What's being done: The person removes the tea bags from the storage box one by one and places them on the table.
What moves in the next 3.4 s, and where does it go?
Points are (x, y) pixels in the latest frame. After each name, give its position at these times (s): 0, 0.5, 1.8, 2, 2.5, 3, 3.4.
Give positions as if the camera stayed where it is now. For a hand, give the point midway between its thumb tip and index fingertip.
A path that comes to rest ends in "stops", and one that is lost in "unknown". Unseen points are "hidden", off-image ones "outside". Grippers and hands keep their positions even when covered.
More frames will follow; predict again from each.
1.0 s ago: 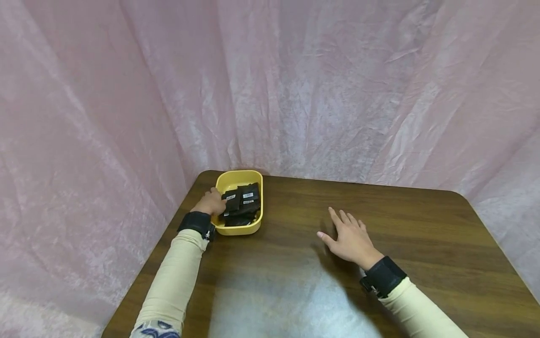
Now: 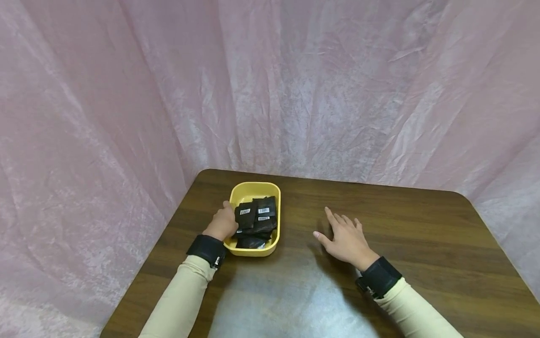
yellow plastic storage box: (253, 218) (264, 231) stops
black tea bag packet: (245, 217) (245, 217) (260, 218) (261, 218) (273, 198) (326, 187) (341, 194)
left hand: (229, 216) (238, 228) stops
right hand: (317, 220) (307, 214) (255, 234) (262, 233) (274, 209) (330, 194) (343, 204)

